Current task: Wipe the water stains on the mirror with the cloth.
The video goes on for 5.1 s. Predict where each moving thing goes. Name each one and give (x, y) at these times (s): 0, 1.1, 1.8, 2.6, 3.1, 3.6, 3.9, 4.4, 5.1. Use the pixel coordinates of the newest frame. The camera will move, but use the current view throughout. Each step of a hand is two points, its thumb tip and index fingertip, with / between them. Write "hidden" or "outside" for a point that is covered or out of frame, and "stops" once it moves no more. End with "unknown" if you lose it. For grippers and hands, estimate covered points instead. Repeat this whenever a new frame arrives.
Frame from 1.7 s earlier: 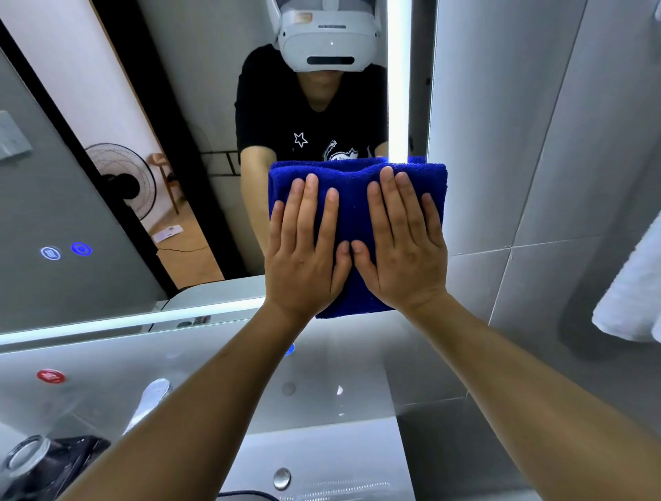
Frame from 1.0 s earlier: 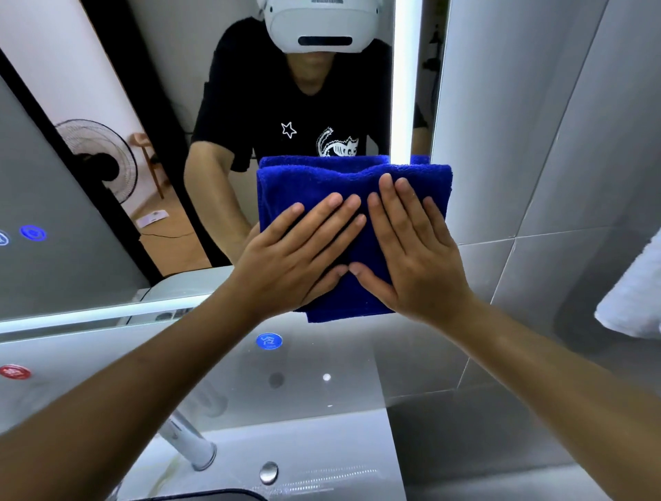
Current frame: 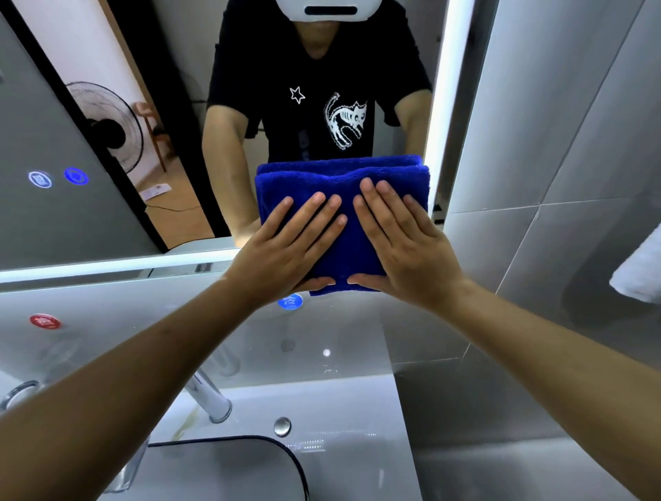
blue cloth: (345, 228) (167, 247) (25, 259) outside outside outside outside outside outside
left hand: (337, 269)/(342, 209) (172, 280)/(152, 228) (42, 293)/(5, 242) outside outside outside outside outside outside
right hand: (348, 258)/(362, 191) (184, 273)/(154, 213) (48, 286)/outside outside outside outside outside outside outside

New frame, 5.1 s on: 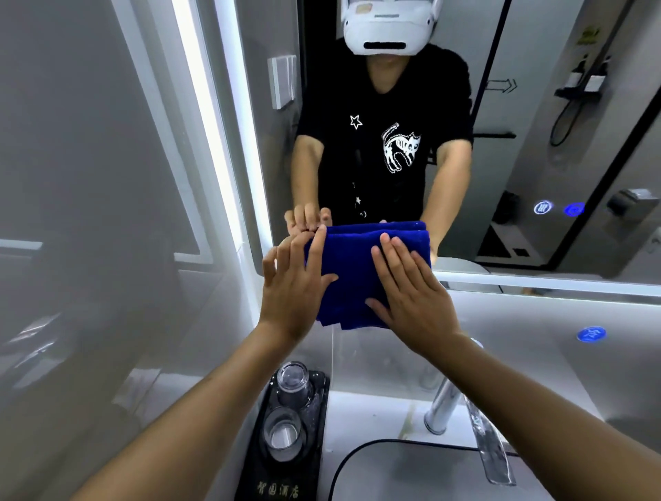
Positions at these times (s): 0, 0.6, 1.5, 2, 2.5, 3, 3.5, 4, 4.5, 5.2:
blue cloth: (364, 277) (387, 289) outside outside outside outside outside hidden hidden hidden
left hand: (329, 267)/(316, 230) (348, 277)/(350, 271) outside outside outside outside unknown
right hand: (372, 287)/(380, 241) (437, 281)/(427, 247) outside outside outside outside outside unknown

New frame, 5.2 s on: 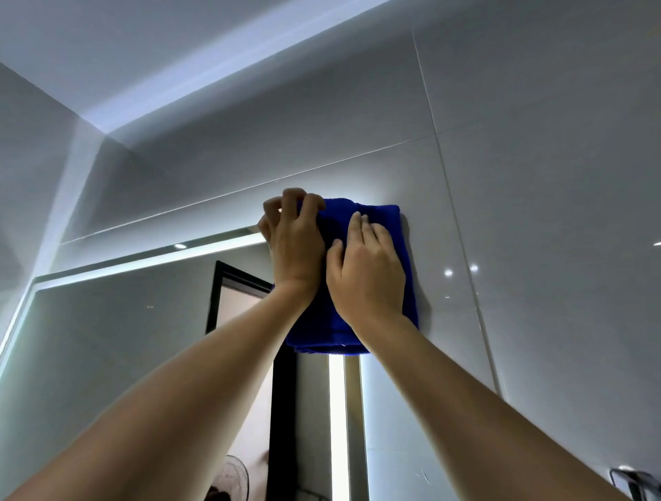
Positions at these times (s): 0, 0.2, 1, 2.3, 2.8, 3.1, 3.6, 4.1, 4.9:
blue cloth: (349, 276) (346, 277) (340, 325) outside outside outside outside outside outside
left hand: (311, 217)/(318, 208) (326, 226)/(330, 213) (327, 286)/(325, 243) outside/(329, 487) outside outside outside outside outside
right hand: (344, 238)/(359, 213) (343, 240)/(358, 205) (341, 284)/(358, 244) outside outside outside outside outside outside

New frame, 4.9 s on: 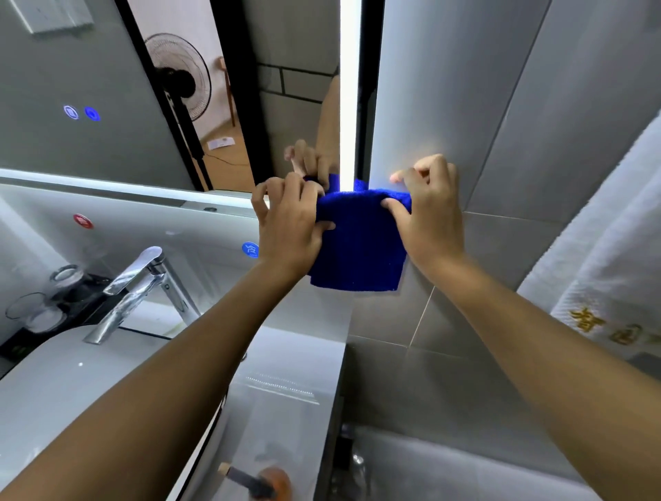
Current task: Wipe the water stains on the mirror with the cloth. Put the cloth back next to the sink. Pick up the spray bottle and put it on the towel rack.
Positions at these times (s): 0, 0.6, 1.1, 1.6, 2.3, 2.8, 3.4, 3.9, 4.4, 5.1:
blue cloth: (359, 240) (319, 314) (122, 470) outside outside outside stops
orange spray bottle: (268, 484) (268, 484) (268, 484) (268, 484) (268, 484) (268, 484) (268, 484) (264, 487) (260, 467) (271, 281)
left hand: (321, 215)/(313, 193) (281, 297)/(267, 293) (107, 449)/(77, 442) outside (23, 485)/(22, 453) (109, 487)/(121, 456) outside/(224, 498) outside/(243, 490) outside/(241, 453) (256, 397)/(255, 303)
right hand: (393, 195)/(398, 180) (342, 268)/(342, 266) (179, 380)/(185, 378) (32, 457)/(35, 458) (105, 466)/(107, 455) (143, 462)/(144, 445) outside/(261, 468) (249, 490)/(258, 462) (236, 471)/(249, 445) (226, 260)/(242, 241)

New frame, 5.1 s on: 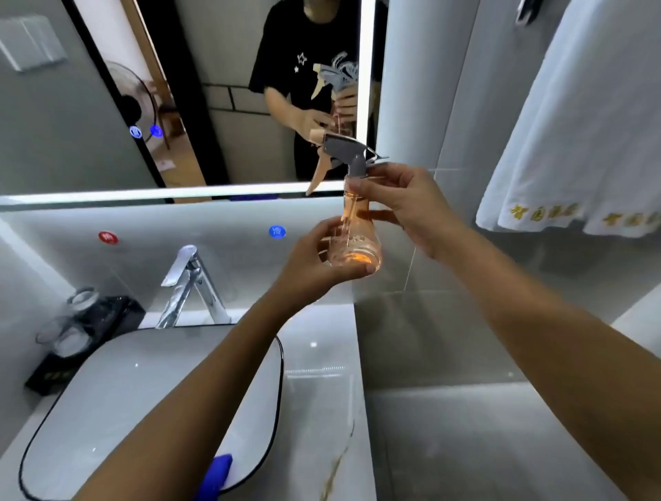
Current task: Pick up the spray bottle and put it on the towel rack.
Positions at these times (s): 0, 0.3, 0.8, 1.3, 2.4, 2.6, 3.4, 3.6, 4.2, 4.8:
orange spray bottle: (354, 210) (384, 80) outside outside outside outside outside outside outside hidden
left hand: (371, 268)/(352, 220) (399, 166)/(377, 103) outside outside outside outside outside outside outside (280, 71)/(256, 44)
right hand: (352, 185)/(351, 178) (387, 31)/(384, 34) outside outside outside outside outside outside outside (309, 32)/(302, 27)

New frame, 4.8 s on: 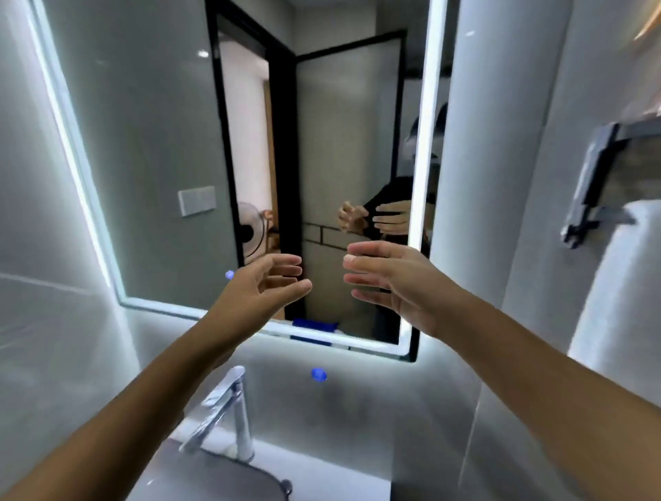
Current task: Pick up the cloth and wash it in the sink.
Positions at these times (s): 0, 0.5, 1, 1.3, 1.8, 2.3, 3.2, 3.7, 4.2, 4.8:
left hand: (316, 288)/(307, 263) (102, 498)/(106, 471) outside outside outside outside outside outside outside outside
right hand: (344, 263)/(345, 253) (176, 488)/(184, 474) outside outside outside outside outside outside outside outside

